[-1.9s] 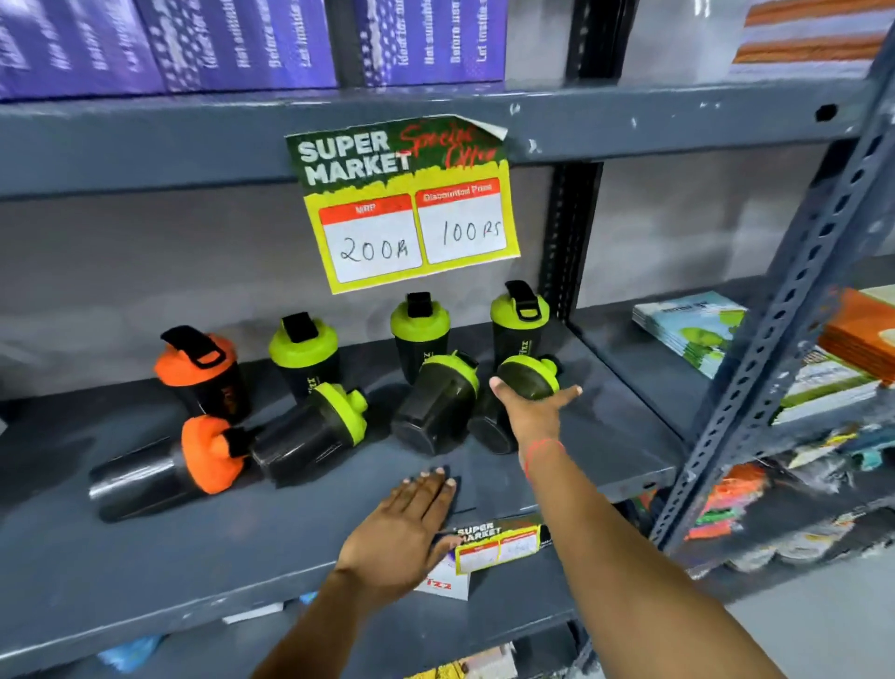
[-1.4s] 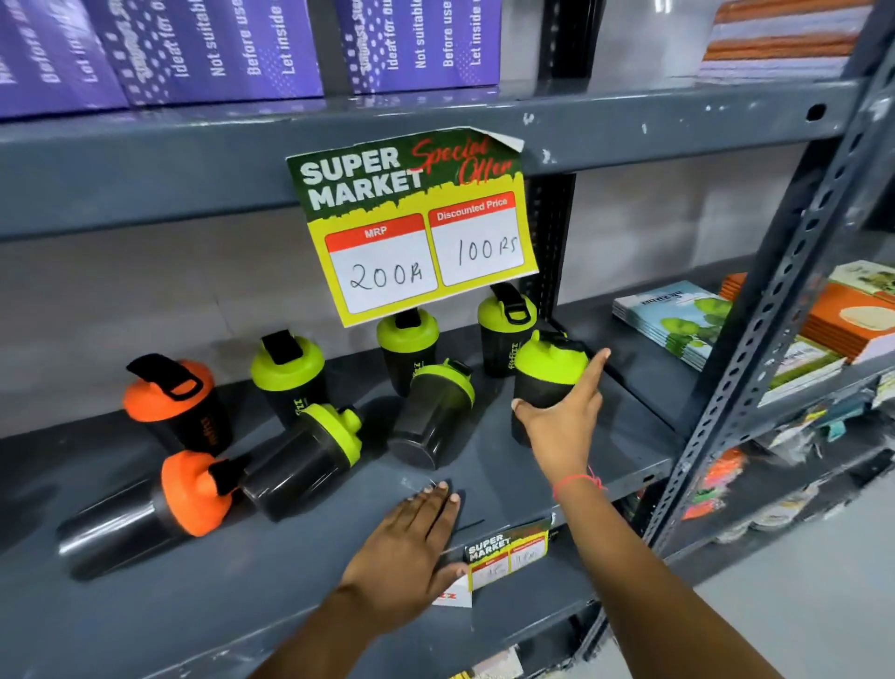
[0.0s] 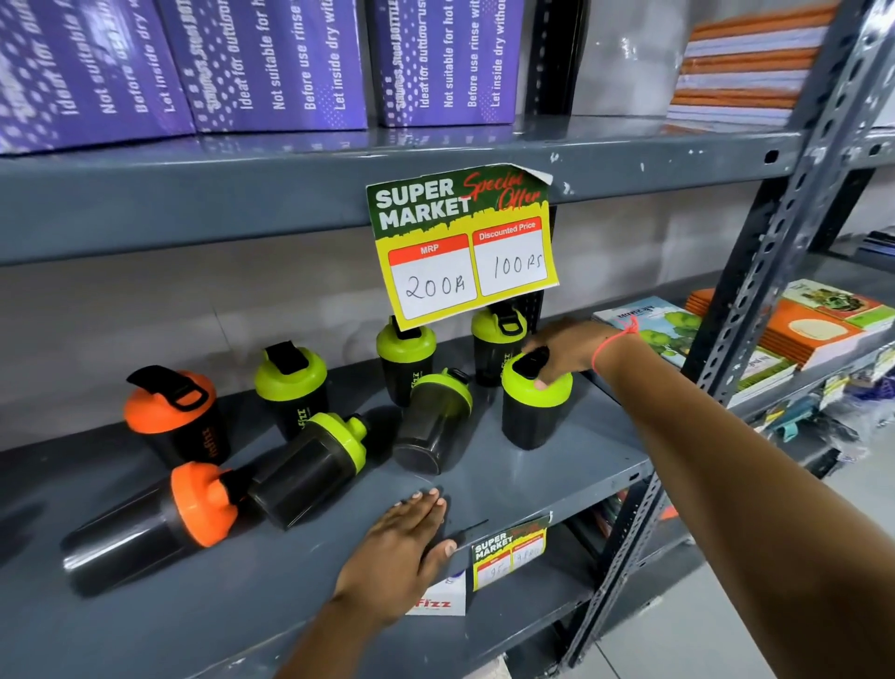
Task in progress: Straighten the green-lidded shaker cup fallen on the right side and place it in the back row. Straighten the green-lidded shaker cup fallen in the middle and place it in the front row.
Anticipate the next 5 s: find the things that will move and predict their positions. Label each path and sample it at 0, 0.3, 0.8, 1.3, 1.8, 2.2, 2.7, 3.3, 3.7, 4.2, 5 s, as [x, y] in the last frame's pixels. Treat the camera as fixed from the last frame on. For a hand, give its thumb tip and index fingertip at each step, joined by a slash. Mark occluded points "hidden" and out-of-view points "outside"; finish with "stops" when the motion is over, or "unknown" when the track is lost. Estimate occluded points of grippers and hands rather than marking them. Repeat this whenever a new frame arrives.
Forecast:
left hand: [450, 533]/[446, 481] [448, 535]/[444, 481] [418, 546]/[408, 491] [411, 537]/[404, 483] [410, 538]/[405, 485] [409, 538]/[402, 486] [409, 537]/[403, 487] [410, 538]/[402, 486] [405, 538]/[394, 489] [327, 594]/[309, 541] [260, 630]/[246, 547]
right hand: [535, 387]/[526, 353] [538, 402]/[523, 356] [505, 369]/[546, 341] [415, 389]/[482, 380] [420, 438]/[469, 384] [452, 427]/[480, 363] [433, 410]/[430, 373] [414, 385]/[444, 374] [398, 419]/[416, 361] [393, 418]/[440, 370] [291, 422]/[364, 401]

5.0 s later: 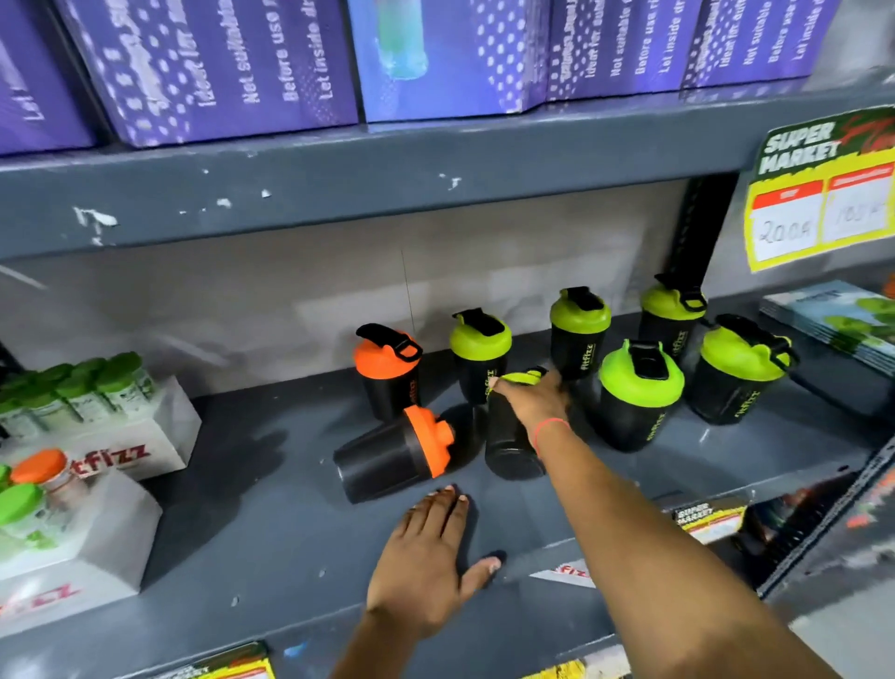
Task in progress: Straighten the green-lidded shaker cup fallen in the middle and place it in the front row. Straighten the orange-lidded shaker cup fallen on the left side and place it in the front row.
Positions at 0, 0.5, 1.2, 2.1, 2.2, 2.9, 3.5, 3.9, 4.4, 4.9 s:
left hand: [493, 552]/[464, 483] [492, 552]/[462, 483] [491, 550]/[462, 485] [482, 554]/[454, 488] [466, 566]/[440, 498] [373, 609]/[355, 563] [372, 597]/[352, 517] [365, 605]/[352, 517] [351, 617]/[351, 515] [368, 601]/[350, 517]
right hand: [489, 380]/[545, 368] [496, 434]/[543, 398] [502, 426]/[514, 347] [479, 393]/[532, 361] [482, 383]/[538, 345] [381, 413]/[424, 414] [377, 458]/[402, 405] [433, 441]/[381, 392] [393, 461]/[401, 394] [367, 448]/[414, 394]

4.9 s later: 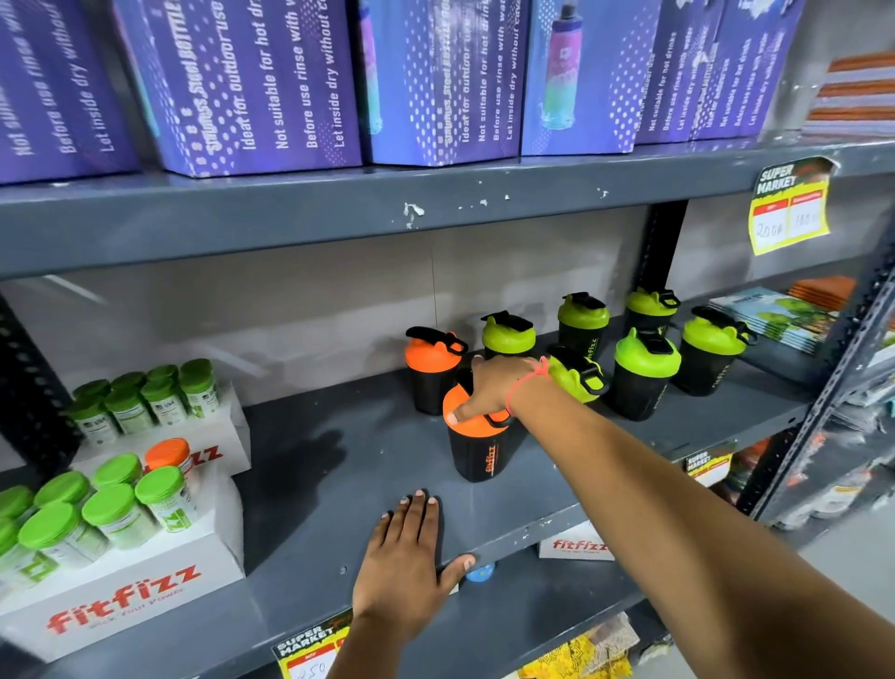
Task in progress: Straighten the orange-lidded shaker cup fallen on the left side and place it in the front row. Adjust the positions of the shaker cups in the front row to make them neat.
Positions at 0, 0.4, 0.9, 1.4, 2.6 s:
left hand: [467, 550]/[428, 490] [445, 494]/[420, 462] [475, 483]/[454, 441] [569, 447]/[539, 424] [686, 430]/[683, 411]
right hand: [453, 420]/[478, 378] [450, 375]/[474, 353] [515, 411]/[493, 426] [588, 440]/[582, 403] [726, 400]/[730, 378]

